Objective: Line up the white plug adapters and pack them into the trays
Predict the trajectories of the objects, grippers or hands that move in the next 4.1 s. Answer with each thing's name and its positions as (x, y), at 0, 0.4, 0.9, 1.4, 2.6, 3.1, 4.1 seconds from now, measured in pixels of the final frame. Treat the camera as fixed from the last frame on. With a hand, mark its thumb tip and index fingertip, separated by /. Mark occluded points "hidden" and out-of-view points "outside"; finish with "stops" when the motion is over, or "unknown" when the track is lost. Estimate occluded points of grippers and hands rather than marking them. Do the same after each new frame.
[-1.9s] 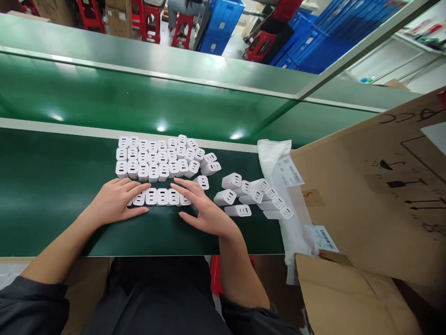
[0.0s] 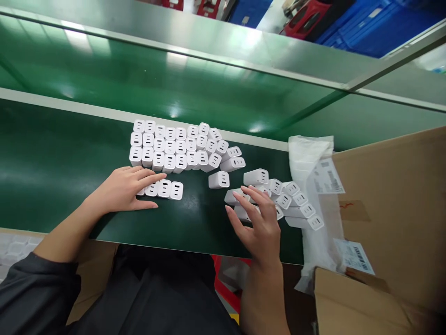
row of four white plug adapters: (148, 188) (145, 187) (145, 187) (146, 186) (148, 188) (148, 189) (97, 240)
white plug adapter: (219, 180) (219, 180) (219, 180) (217, 181) (186, 196) (184, 202) (161, 230)
white plug adapter: (176, 191) (176, 191) (176, 191) (176, 191) (177, 194) (175, 197) (148, 223)
left hand: (158, 203)/(164, 176) (141, 169)/(151, 166) (134, 168)/(147, 166) (157, 198)/(160, 174) (158, 200)/(161, 177) (160, 201)/(165, 179) (70, 221)/(115, 207)
right hand: (229, 207)/(231, 192) (167, 201)/(160, 177) (165, 198)/(163, 172) (197, 186)/(204, 163) (184, 205)/(182, 178) (166, 206)/(167, 182) (107, 258)/(78, 237)

